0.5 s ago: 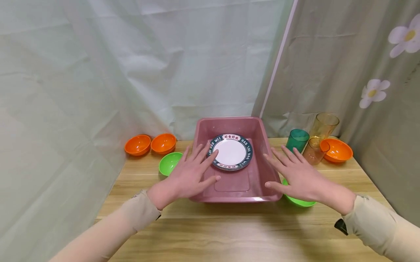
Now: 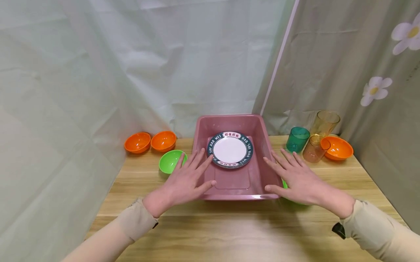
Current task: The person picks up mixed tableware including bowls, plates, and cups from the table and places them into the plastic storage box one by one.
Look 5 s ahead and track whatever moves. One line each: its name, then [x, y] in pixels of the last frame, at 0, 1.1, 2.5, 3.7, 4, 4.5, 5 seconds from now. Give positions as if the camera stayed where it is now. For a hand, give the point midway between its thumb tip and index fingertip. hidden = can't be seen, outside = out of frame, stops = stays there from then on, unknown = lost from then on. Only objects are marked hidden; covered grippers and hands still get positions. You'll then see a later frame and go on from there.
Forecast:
left hand: [206, 168] [171, 163] [138, 166] [158, 168] [156, 168] [156, 167] [150, 163]

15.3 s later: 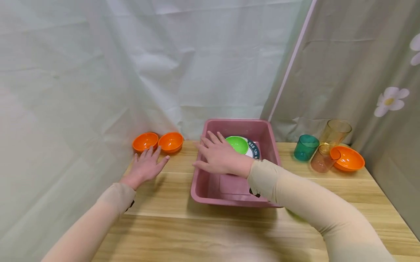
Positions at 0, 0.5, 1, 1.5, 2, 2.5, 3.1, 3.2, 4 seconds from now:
small orange bowl: [171, 143] [171, 143] [171, 143] [171, 143] [172, 142] [172, 145] [175, 148] [176, 150] [171, 140]
left hand: [157, 152] [155, 150] [152, 151] [154, 150] [157, 151] [157, 152] [158, 152] [160, 150] [153, 137]
right hand: [186, 153] [172, 148] stops

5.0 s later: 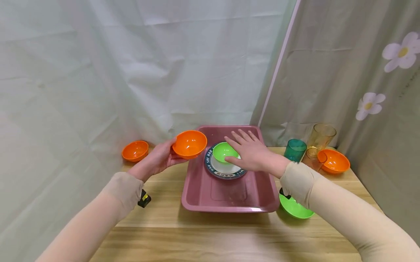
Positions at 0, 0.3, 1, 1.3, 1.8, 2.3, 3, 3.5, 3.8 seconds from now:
small orange bowl: [190, 144] [206, 147] [233, 160] [232, 160] [231, 160] [231, 160] [231, 162] [232, 159] [234, 153]
left hand: [173, 140] [189, 141] [216, 152] [215, 152] [214, 152] [215, 152] [214, 154] [210, 149] [208, 147]
right hand: [218, 149] [233, 151] [253, 161] [250, 159] [243, 152] [235, 157] [234, 161] [236, 157] [238, 153]

